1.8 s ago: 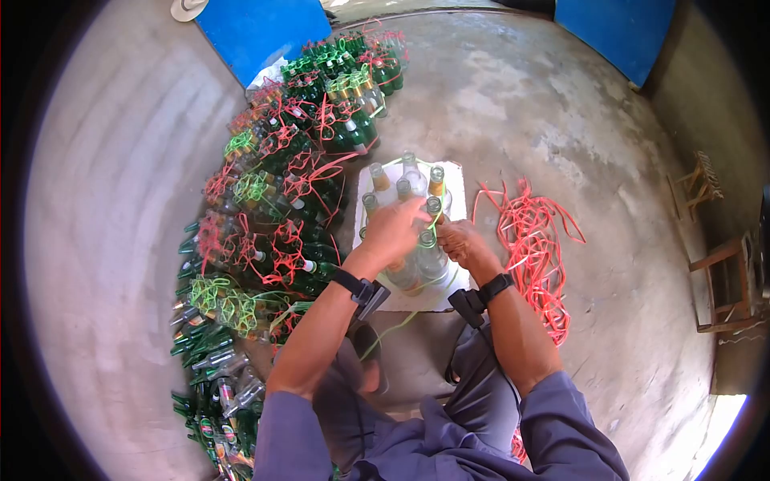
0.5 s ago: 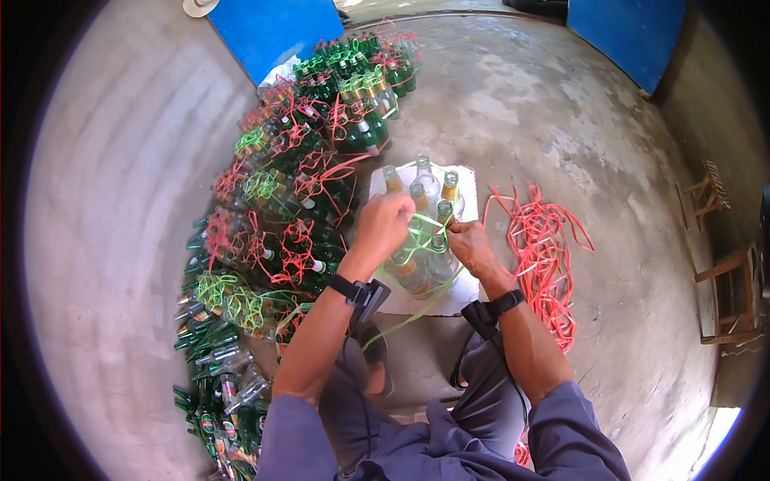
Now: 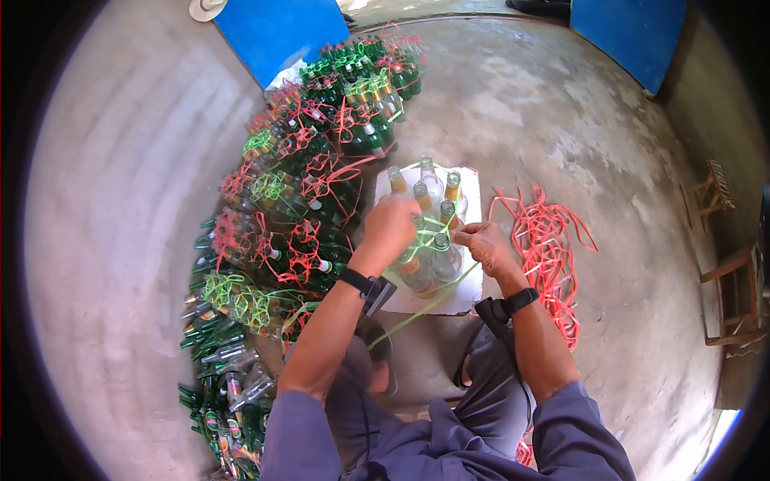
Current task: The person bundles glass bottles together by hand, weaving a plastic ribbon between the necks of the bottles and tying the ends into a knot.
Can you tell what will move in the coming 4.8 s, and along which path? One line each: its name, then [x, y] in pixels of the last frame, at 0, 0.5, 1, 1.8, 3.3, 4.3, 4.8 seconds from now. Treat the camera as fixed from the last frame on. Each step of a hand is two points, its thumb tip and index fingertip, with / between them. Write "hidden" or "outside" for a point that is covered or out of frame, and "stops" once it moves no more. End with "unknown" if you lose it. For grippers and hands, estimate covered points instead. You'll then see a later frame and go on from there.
green plastic ribbon: [436, 228] [448, 233] [451, 221] [451, 216] [446, 219] [438, 206] [443, 213]
left hand: [402, 220]/[413, 215] [447, 251]/[442, 230] [446, 249]/[439, 226] [446, 247]/[441, 224] [436, 213]/[433, 213] [408, 177]/[414, 178] [428, 198]/[428, 182]
right hand: [451, 235]/[452, 239] [461, 233]/[465, 237] [470, 213]/[473, 214] [453, 193]/[461, 194] [452, 207]/[458, 210] [451, 202]/[450, 209] [460, 211]/[464, 220]

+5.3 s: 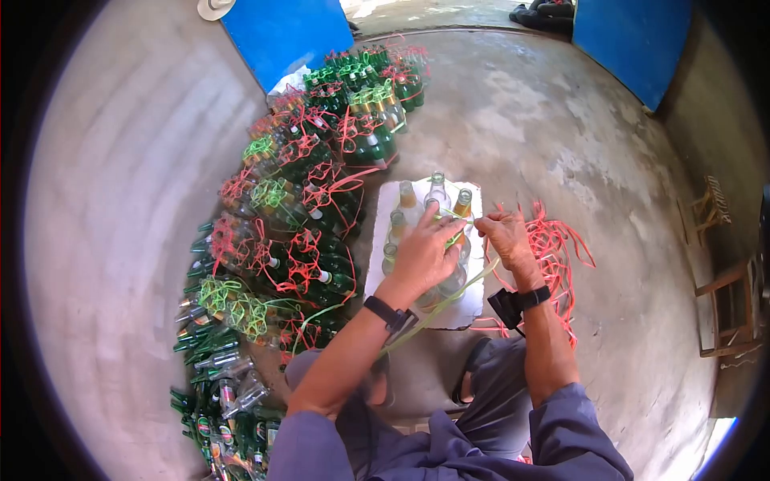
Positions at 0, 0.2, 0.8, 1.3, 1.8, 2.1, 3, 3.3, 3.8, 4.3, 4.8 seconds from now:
bundle of clear glass bottles: [430, 240] [430, 240] [430, 240] [428, 244] [427, 242] [423, 232] [417, 224] [420, 220] stops
green plastic ribbon: [457, 231] [458, 230] [460, 226] [440, 245] [437, 244] [435, 230] [421, 226] [424, 221] [422, 221] [423, 221] [439, 222]
left hand: [456, 248]/[463, 223] [454, 249]/[462, 224] [455, 252]/[460, 225] [431, 301]/[388, 267] [435, 293]/[379, 269] [406, 281]/[370, 243] [416, 278]/[369, 261] [397, 260]/[370, 240] [395, 260]/[382, 244] [380, 263]/[372, 254] [429, 227]/[434, 217]
right hand: [480, 221]/[480, 232] [481, 225]/[480, 236] [485, 228]/[484, 238] [480, 232]/[479, 243] [474, 235]/[473, 245] [467, 239]/[466, 251] [448, 247]/[449, 258] [443, 252]/[450, 259] [436, 260]/[446, 266] [457, 231]/[466, 238] [465, 222]/[469, 229]

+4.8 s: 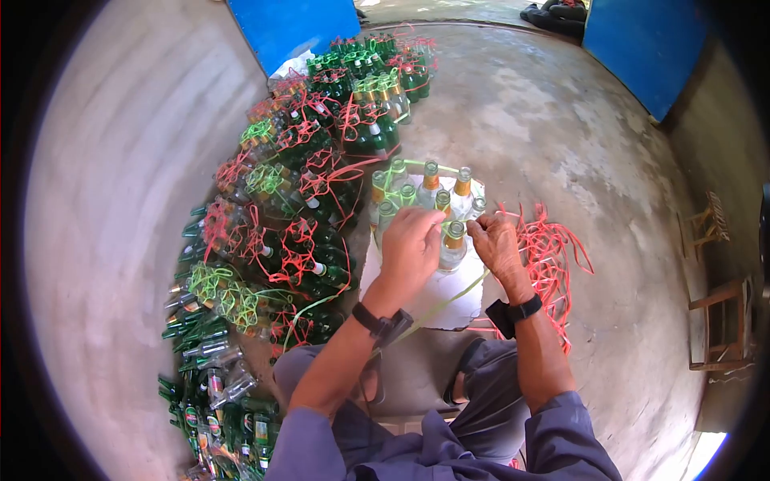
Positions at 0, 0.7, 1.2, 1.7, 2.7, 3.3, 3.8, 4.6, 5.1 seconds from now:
green plastic ribbon: [446, 221] [461, 229] [464, 231] [462, 230] [450, 216] [450, 211] [464, 218] [473, 225] [464, 224]
left hand: [436, 227]/[443, 216] [458, 215]/[469, 200] [461, 220]/[472, 195] [461, 219]/[476, 192] [432, 198]/[440, 191] [434, 183]/[441, 183] [461, 224]/[463, 192] [463, 238]/[461, 204] [478, 256]/[484, 246]
right hand: [472, 222]/[475, 230] [473, 229]/[467, 233] [464, 225]/[468, 229] [463, 226]/[470, 231] [465, 229]/[474, 234] [474, 227]/[473, 231] [490, 229]/[492, 244] [494, 237]/[492, 253] [495, 250]/[490, 263]

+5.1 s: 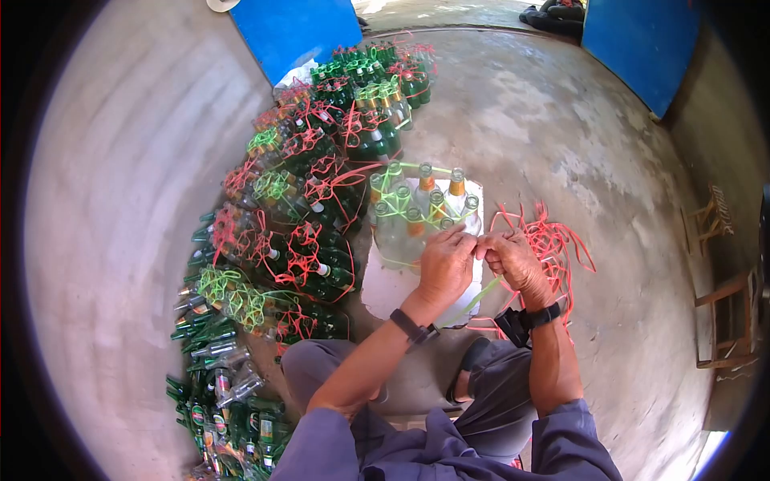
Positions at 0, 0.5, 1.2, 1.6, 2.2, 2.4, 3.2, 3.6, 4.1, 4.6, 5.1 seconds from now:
green plastic ribbon: [454, 220] [434, 221] [430, 221] [431, 220] [417, 226] [414, 226] [416, 224] [416, 224] [423, 225] [441, 240] [445, 236]
left hand: [468, 250]/[474, 241] [473, 273]/[477, 267] [435, 278]/[440, 280] [437, 268]/[444, 273] [400, 269]/[406, 276] [349, 254]/[349, 254] [433, 242]/[387, 220] [429, 241]/[394, 221] [418, 229]/[412, 203] [430, 212]/[437, 201] [430, 213]/[437, 201]
right hand: [484, 244]/[480, 257] [464, 235]/[458, 250] [459, 233]/[456, 241] [458, 232]/[455, 241] [438, 247]/[442, 256] [429, 251]/[436, 260] [429, 251]/[438, 257] [430, 249]/[436, 255] [440, 248]/[443, 255] [451, 253]/[455, 260] [455, 255]/[461, 261]

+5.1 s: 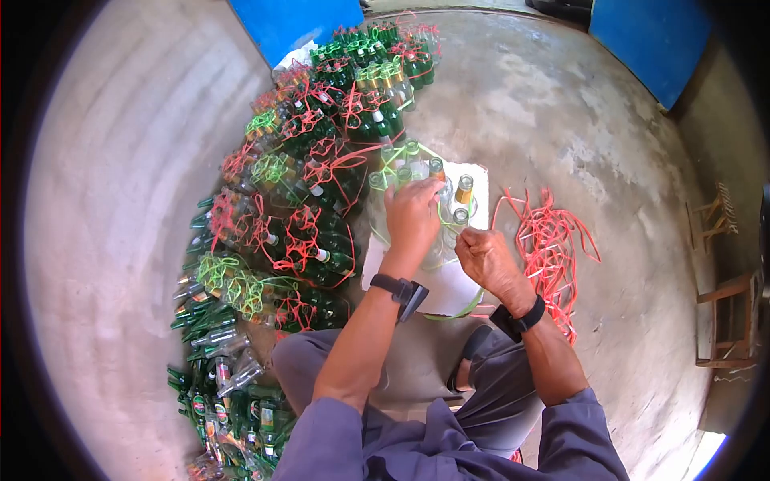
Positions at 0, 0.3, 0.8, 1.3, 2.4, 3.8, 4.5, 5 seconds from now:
green plastic ribbon: [450, 224] [449, 215] [454, 220] [441, 219] [423, 215] [440, 201] [418, 200] [417, 198]
left hand: [434, 198]/[442, 185] [434, 198]/[440, 185] [435, 199]/[441, 186] [435, 236]/[393, 203] [399, 233]/[384, 192] [440, 225]/[459, 196] [405, 186]/[406, 185] [411, 175]/[415, 176]
right hand: [460, 244]/[467, 250] [464, 210]/[471, 214] [476, 208]/[477, 209] [469, 217]/[466, 219] [447, 227]/[453, 232] [443, 227]/[452, 235] [438, 226]/[443, 231] [441, 220]/[444, 229]

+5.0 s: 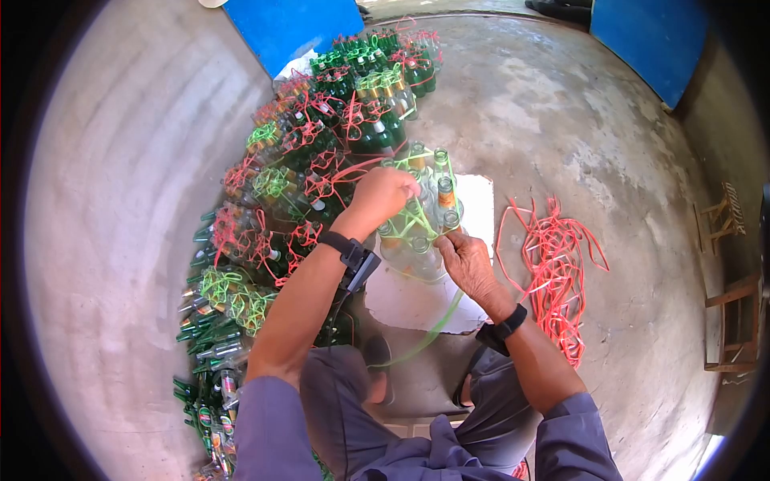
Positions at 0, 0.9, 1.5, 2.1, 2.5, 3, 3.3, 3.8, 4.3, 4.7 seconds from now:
green plastic ribbon: [417, 218] [436, 232] [444, 235] [442, 235] [442, 225] [440, 225] [435, 220] [418, 223] [419, 226] [433, 222]
left hand: [410, 193]/[415, 194] [434, 255]/[430, 206] [434, 254]/[431, 214] [431, 253]/[432, 216] [433, 249]/[432, 216] [432, 257]/[421, 214] [437, 252]/[379, 220] [393, 240]/[359, 181] [393, 235]/[388, 198] [436, 246]/[437, 197]
right hand: [443, 241]/[446, 250] [458, 250]/[464, 259] [474, 254]/[481, 263] [475, 250]/[486, 259] [462, 200]/[473, 207] [465, 208]/[462, 221] [465, 207]/[461, 219] [441, 236]/[436, 239] [441, 229]/[440, 237] [434, 226]/[437, 236]

